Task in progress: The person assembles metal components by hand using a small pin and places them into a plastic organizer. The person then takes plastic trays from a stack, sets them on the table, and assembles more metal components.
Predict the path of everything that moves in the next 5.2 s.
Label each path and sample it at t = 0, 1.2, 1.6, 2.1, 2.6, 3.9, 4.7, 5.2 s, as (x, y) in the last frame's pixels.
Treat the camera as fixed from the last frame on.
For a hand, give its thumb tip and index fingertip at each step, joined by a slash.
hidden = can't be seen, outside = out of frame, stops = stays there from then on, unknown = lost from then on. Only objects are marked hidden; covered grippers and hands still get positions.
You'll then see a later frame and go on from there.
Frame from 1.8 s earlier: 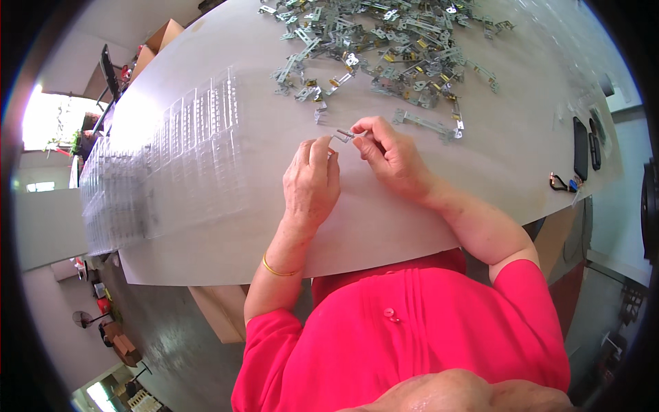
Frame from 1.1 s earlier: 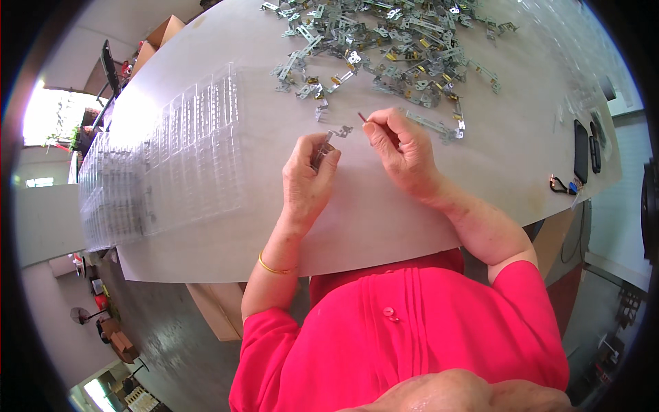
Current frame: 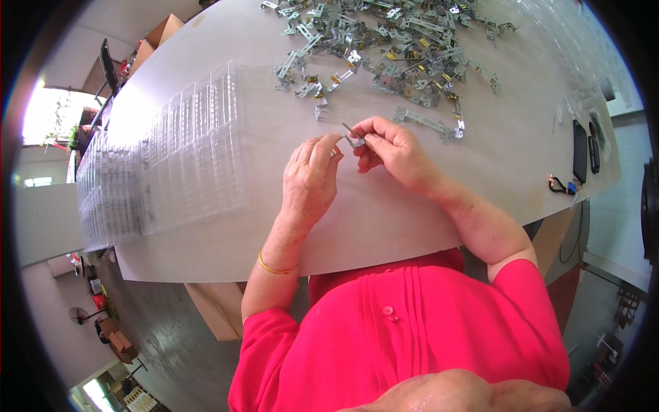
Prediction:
silver metal bracket: (341, 140) (339, 146) (339, 136) (333, 155) (334, 147) (327, 144) (342, 170) (342, 162)
small thin metal pin: (350, 130) (366, 120) (365, 122) (347, 142) (348, 142) (348, 135) (349, 144) (354, 135)
left hand: (335, 155)/(336, 135) (308, 142)/(329, 129) (331, 148)/(338, 126) (327, 145)/(341, 156) (332, 145)/(339, 159) (320, 140)/(333, 159) (355, 166)/(347, 169) (355, 161)/(347, 154)
right hand: (364, 135)/(354, 140) (368, 130)/(366, 134) (373, 124)/(366, 131) (356, 150)/(356, 146) (357, 147)/(357, 144) (358, 144)/(356, 140) (357, 150)/(352, 152) (360, 140)/(356, 143)

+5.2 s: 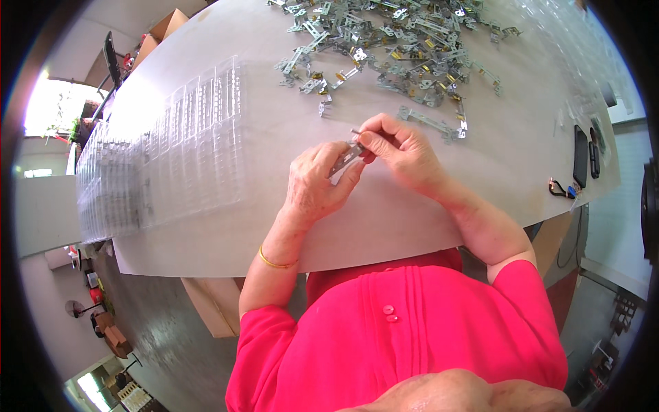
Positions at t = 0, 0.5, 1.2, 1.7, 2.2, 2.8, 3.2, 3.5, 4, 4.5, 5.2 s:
silver metal bracket: (344, 159) (340, 135) (344, 138) (345, 146) (341, 149) (330, 137) (163, 155) (144, 188) (150, 184) (148, 190) (153, 182)
small thin metal pin: (357, 132) (364, 118) (355, 138) (361, 121) (361, 121) (370, 124) (369, 125) (367, 128) (367, 127) (371, 127) (373, 129)
left hand: (357, 159)/(349, 152) (339, 149)/(338, 143) (343, 150)/(335, 139) (345, 154)/(338, 154) (343, 153)/(329, 149) (332, 147)/(322, 145) (165, 158)/(167, 163) (144, 189)/(145, 196) (154, 184)/(152, 189) (147, 199)/(147, 195) (158, 188)/(153, 188)
right hand: (363, 137)/(359, 140) (371, 128)/(373, 124) (366, 143)/(366, 141) (370, 129)/(370, 129) (369, 129)/(371, 130) (376, 131)/(375, 135) stops

